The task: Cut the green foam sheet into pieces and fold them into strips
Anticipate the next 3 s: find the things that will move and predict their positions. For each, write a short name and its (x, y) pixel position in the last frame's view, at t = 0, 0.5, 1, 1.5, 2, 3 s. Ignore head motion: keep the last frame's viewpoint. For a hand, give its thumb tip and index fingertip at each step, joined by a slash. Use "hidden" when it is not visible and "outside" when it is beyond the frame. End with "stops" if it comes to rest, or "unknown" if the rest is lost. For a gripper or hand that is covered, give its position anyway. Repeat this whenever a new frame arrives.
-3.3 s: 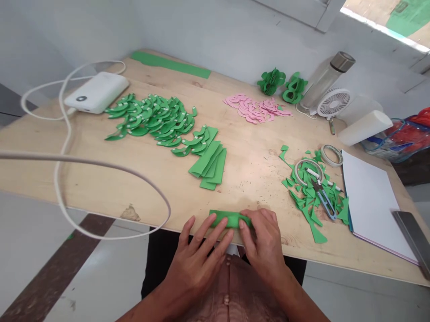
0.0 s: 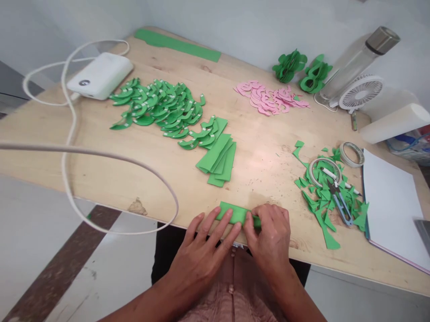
left hand: (229, 247)/(239, 227) (226, 248)/(239, 228) (225, 248)/(239, 228) (224, 248)/(236, 229) (219, 246)/(232, 229) (219, 247)/(233, 229)
right hand: (252, 213)/(251, 225) (251, 213)/(252, 224) (252, 213)/(252, 224) (252, 214)/(252, 224) (249, 214)/(249, 223) (239, 209)/(239, 219)

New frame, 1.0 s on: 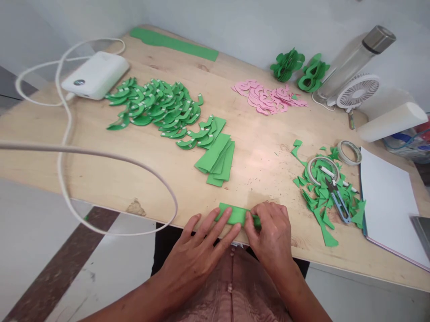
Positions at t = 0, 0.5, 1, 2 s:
right hand: (251, 212)/(251, 223) (251, 213)/(251, 223) (248, 213)/(248, 222) (238, 208)/(238, 218)

